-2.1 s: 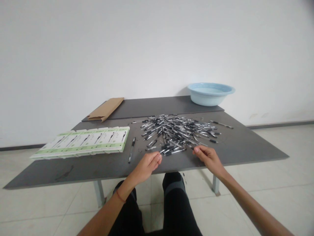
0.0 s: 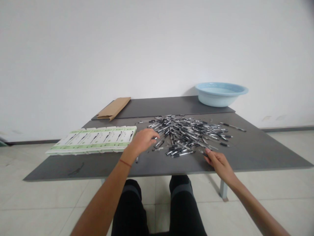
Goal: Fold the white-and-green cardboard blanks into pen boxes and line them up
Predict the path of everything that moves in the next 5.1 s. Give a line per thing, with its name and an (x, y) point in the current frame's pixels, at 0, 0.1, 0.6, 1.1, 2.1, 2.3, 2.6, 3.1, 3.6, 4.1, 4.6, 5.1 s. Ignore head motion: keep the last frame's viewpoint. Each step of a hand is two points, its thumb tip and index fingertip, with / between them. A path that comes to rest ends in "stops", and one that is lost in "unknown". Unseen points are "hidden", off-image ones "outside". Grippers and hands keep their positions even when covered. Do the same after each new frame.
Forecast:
left hand: (156, 140)/(160, 139) (166, 146)/(171, 144) (170, 147)/(174, 143) (175, 145)/(178, 144) (189, 142)/(193, 143) (192, 150)/(194, 148) (188, 143)/(191, 144) (186, 144)/(187, 148) (190, 144)/(190, 145) (188, 143)/(190, 143) (190, 142)/(189, 144) (188, 159)/(193, 159)
right hand: (206, 149)/(211, 164) (207, 149)/(212, 164) (208, 149)/(213, 163) (207, 149)/(213, 163) (208, 148)/(211, 163) (207, 148)/(212, 163) (208, 148)/(212, 163) (207, 148)/(212, 163) (207, 148)/(212, 163) (207, 148)/(212, 163) (208, 148)/(212, 163) (208, 157)/(210, 169)

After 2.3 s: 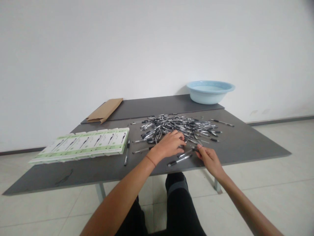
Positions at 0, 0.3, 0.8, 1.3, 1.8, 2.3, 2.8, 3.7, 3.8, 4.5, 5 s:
black-and-clear gel pen: (199, 151) (199, 151) (198, 151) (199, 151) (199, 151) (199, 151) (197, 157) (190, 169) (190, 170) (189, 175) (187, 178)
small silver pen tip: hidden hidden hidden hidden hidden hidden (178, 156) (156, 167) (162, 170) (174, 174) (174, 177)
left hand: (183, 149)/(185, 146) (179, 142)/(182, 143) (177, 143)/(179, 146) (181, 143)/(181, 143) (180, 142)/(181, 142) (181, 141)/(181, 143) (177, 158)/(181, 157) (153, 170)/(157, 169) (160, 173)/(164, 173) (173, 176)/(175, 179) (171, 177)/(173, 176)
right hand: (197, 145)/(202, 159) (197, 145)/(202, 159) (197, 145)/(202, 159) (197, 145)/(202, 159) (197, 145)/(202, 159) (197, 145)/(202, 159) (197, 154)/(200, 166) (189, 165)/(194, 179) (188, 166)/(193, 180) (184, 170)/(193, 185) (183, 173)/(193, 187)

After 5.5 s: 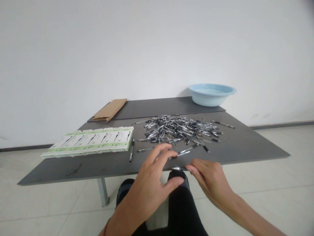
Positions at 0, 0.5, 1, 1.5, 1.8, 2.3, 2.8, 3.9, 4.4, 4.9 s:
black-and-clear gel pen: (190, 170) (190, 170) (188, 175) (183, 189) (179, 192) (179, 204) (184, 191) (177, 193) (195, 148) (197, 151)
small silver pen tip: (176, 168) (177, 171) (178, 173) (172, 174) hidden hidden hidden hidden hidden hidden
left hand: (178, 175)/(179, 160) (176, 168)/(177, 171) (176, 171)/(178, 177) (163, 171)/(170, 162) (170, 180)/(170, 177) (163, 205)/(173, 201) (163, 181)/(168, 179) (163, 186)/(165, 187) (157, 166)/(160, 161) (155, 158)/(150, 169)
right hand: (187, 167)/(196, 179) (186, 168)/(194, 178) (182, 169)/(195, 185) (177, 179)/(186, 198) (174, 178)/(181, 198) (172, 194)/(186, 211) (174, 191)/(175, 194) (171, 194)/(170, 198) (192, 149)/(195, 160) (194, 145)/(201, 157)

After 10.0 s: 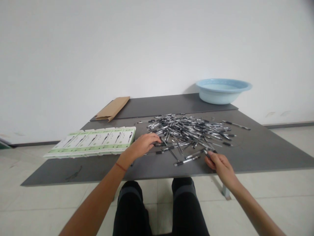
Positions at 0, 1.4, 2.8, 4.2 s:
black-and-clear gel pen: (210, 157) (221, 153) (207, 152) (212, 154)
clear pen cap: hidden hidden (191, 136) (208, 146)
left hand: (154, 144)/(162, 143) (185, 139)/(184, 141) (193, 135)/(196, 133) (208, 142)/(210, 147)
right hand: (207, 151)/(214, 167) (221, 148)/(221, 163) (209, 148)/(214, 164) (212, 148)/(214, 164)

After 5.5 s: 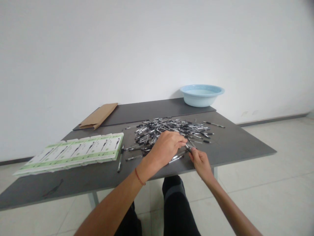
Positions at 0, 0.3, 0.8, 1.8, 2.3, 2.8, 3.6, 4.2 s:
black-and-clear gel pen: (191, 151) (191, 151) (191, 150) (190, 144) (161, 159) (138, 171) (138, 163) (138, 163)
clear pen cap: (187, 146) (188, 146) (189, 145) (186, 135) hidden hidden hidden hidden
black-and-clear gel pen: hidden hidden hidden hidden hidden hidden (137, 154) (193, 153)
left hand: (185, 143)/(189, 147) (186, 143)/(190, 146) (187, 143)/(191, 147) (174, 150)/(177, 139) (144, 204)/(150, 198) (105, 199)/(112, 193) (97, 170)/(97, 179) (100, 168)/(95, 178)
right hand: (191, 147)/(195, 161) (191, 147)/(194, 161) (192, 147)/(195, 161) (190, 142)/(191, 154) (154, 158)/(156, 161) (135, 172)/(139, 178) (136, 158)/(144, 156) (194, 154)/(199, 163)

